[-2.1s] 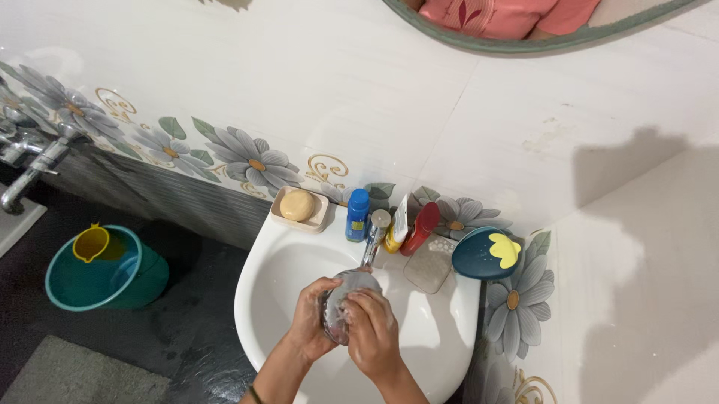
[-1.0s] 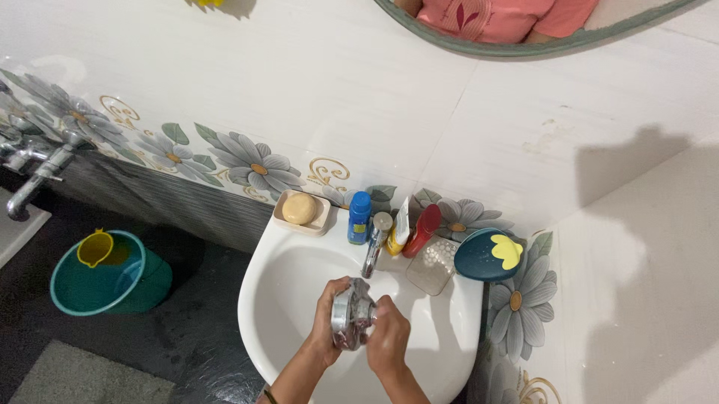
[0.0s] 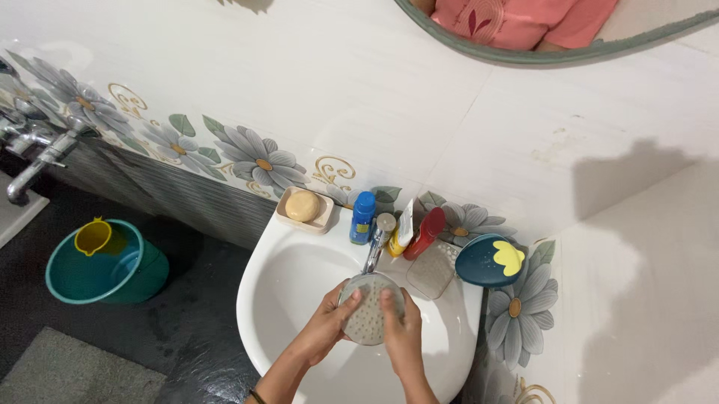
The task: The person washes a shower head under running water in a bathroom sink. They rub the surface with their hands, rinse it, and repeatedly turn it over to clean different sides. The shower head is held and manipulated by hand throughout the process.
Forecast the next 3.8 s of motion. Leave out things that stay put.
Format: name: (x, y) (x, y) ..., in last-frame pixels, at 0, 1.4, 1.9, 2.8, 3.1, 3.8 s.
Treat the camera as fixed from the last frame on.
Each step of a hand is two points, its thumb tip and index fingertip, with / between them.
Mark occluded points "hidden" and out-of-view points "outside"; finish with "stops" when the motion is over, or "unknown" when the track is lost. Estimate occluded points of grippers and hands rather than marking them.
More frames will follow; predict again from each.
round chrome shower head: (370, 309) (360, 319) (342, 296) (358, 296) (355, 297) (349, 291)
left hand: (361, 289)/(372, 289) (381, 243)/(378, 261) (385, 240)/(389, 254) (354, 276)/(363, 293) (354, 277)/(368, 294) (347, 272)/(361, 287)
right hand: (385, 291)/(380, 292) (366, 300)/(377, 305) (349, 283)/(358, 278) (358, 295)/(368, 291) (356, 290)/(365, 281) (359, 294)/(361, 290)

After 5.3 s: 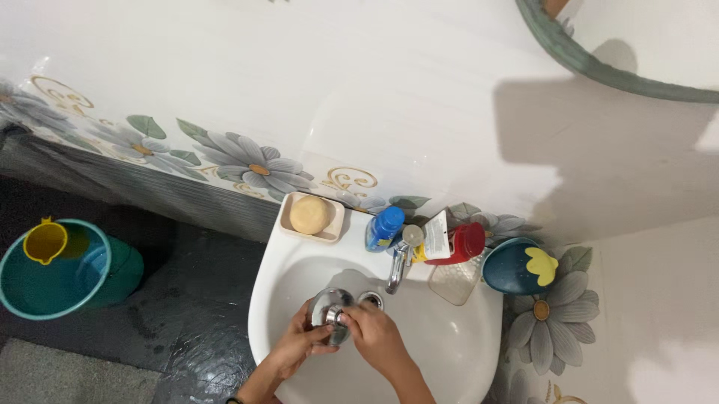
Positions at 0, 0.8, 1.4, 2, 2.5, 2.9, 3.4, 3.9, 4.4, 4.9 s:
round chrome shower head: (333, 315) (330, 315) (331, 317) (327, 321) (356, 319) (336, 315) (347, 323) (354, 323) (339, 338) (352, 325)
left hand: (332, 328)/(328, 301) (326, 319)/(327, 305) (320, 311)/(328, 309) (307, 301)/(328, 303) (336, 302)/(345, 301) (317, 301)/(351, 295) (320, 308)/(358, 308) (324, 323)/(356, 318) (329, 305)/(348, 298) (334, 309)/(354, 316)
right hand: (344, 316)/(346, 309) (297, 238)/(295, 223) (294, 235)/(303, 205) (346, 303)/(339, 289) (363, 307)/(364, 289) (325, 368)/(340, 327) (313, 390)/(319, 344) (313, 381)/(312, 344) (343, 310)/(348, 296) (342, 335)/(352, 307)

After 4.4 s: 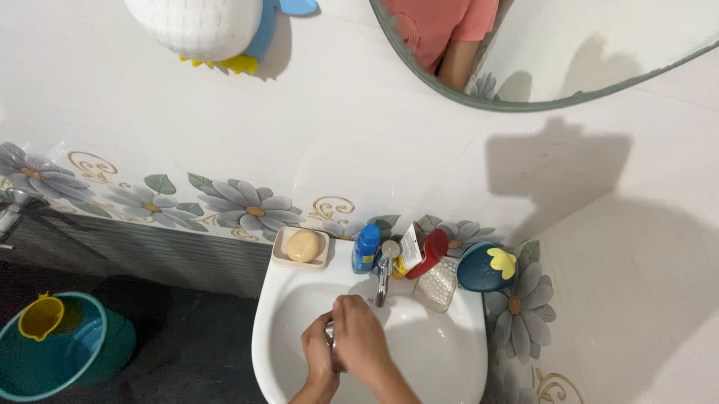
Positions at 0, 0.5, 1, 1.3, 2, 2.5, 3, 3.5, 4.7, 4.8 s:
round chrome shower head: (335, 340) (345, 322) (348, 335) (357, 336) (329, 326) (337, 317) (320, 321) (322, 332) (337, 344) (342, 339)
left hand: (323, 317)/(340, 312) (328, 316)/(346, 322) (329, 320)/(355, 328) (335, 315)/(359, 318) (290, 310)/(328, 283) (288, 311)/(316, 292) (299, 302)/(334, 305) (307, 302)/(337, 298) (323, 300)/(334, 325) (320, 299)/(333, 323)
right hand: (335, 305)/(339, 297) (337, 322)/(343, 301) (332, 352)/(350, 302) (376, 311)/(362, 300) (329, 358)/(351, 316) (280, 340)/(302, 298) (320, 359)/(315, 319) (338, 312)/(341, 307) (332, 321)/(337, 307) (331, 308)/(336, 299)

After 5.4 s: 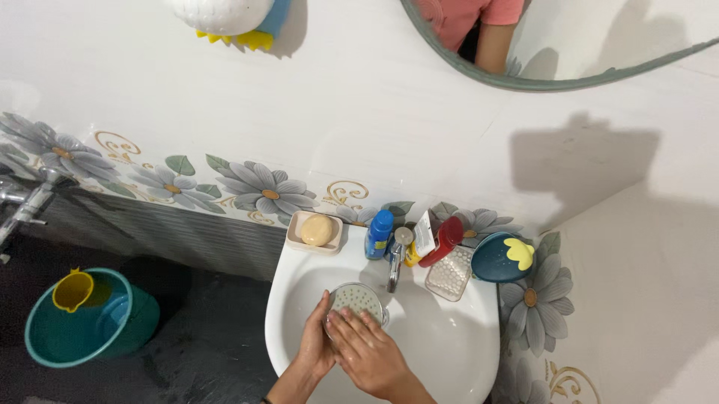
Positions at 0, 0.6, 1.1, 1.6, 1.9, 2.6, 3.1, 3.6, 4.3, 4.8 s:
round chrome shower head: (354, 312) (378, 327) (391, 325) (398, 335) (393, 340) (403, 341) (401, 321) (400, 322) (397, 341) (392, 346)
left hand: (324, 294)/(354, 300) (347, 301)/(374, 307) (395, 313)/(385, 307) (403, 332)/(391, 315) (386, 327)/(385, 322) (379, 327)/(395, 315) (378, 309)/(390, 303) (381, 302)/(402, 306) (387, 334)/(407, 330) (389, 324)/(400, 326)
right hand: (338, 352)/(337, 314) (367, 345)/(383, 304) (404, 322)/(402, 303) (410, 337)/(404, 308) (400, 335)/(397, 315) (415, 322)/(419, 302) (375, 361)/(382, 327) (419, 333)/(419, 311) (408, 331)/(412, 334) (401, 349)/(407, 335)

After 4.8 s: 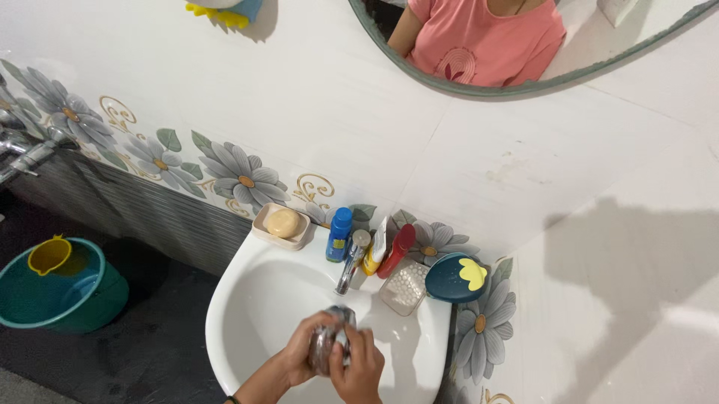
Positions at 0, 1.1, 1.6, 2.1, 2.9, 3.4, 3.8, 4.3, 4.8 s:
round chrome shower head: (331, 340) (330, 327) (326, 325) (322, 318) (329, 312) (327, 312) (336, 328) (337, 335) (334, 325)
left hand: (335, 319)/(348, 327) (307, 308)/(352, 299) (300, 310)/(351, 290) (295, 312)/(334, 282) (316, 334)/(329, 278) (308, 325)/(327, 272) (310, 343)/(357, 286) (317, 350)/(360, 294) (322, 333)/(351, 284)
right hand: (337, 340)/(347, 329) (323, 344)/(338, 312) (350, 330)/(347, 319) (339, 341)/(339, 331) (333, 348)/(332, 318) (330, 354)/(331, 332) (381, 343)/(363, 323) (373, 338)/(358, 329) (345, 346)/(348, 320)

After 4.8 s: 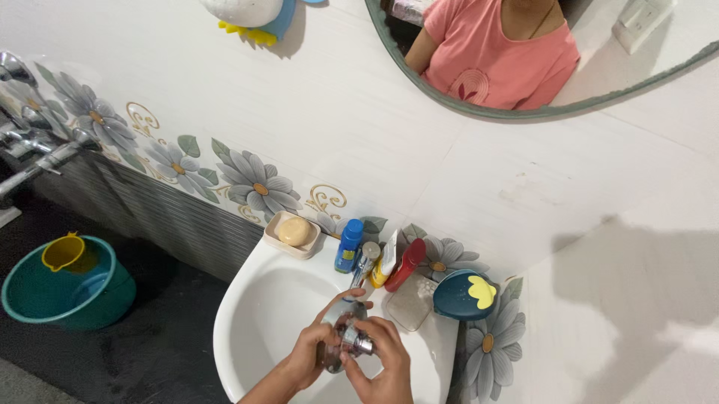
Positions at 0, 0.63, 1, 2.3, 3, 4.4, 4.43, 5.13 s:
round chrome shower head: (344, 334) (361, 340) (349, 330) (348, 340) hidden (311, 330) (313, 324) (328, 311)
left hand: (332, 342)/(362, 294) (357, 364)/(377, 311) (334, 313)/(367, 305) (325, 296)/(342, 307) (349, 313)/(363, 320) (328, 315)/(334, 293) (330, 315)/(337, 296) (313, 287)/(354, 291)
right hand: (353, 356)/(358, 330) (377, 331)/(369, 334) (334, 340)/(333, 326) (365, 328)/(365, 310) (345, 322)/(348, 312) (325, 309)/(332, 298) (318, 315)/(327, 298) (303, 360)/(308, 326)

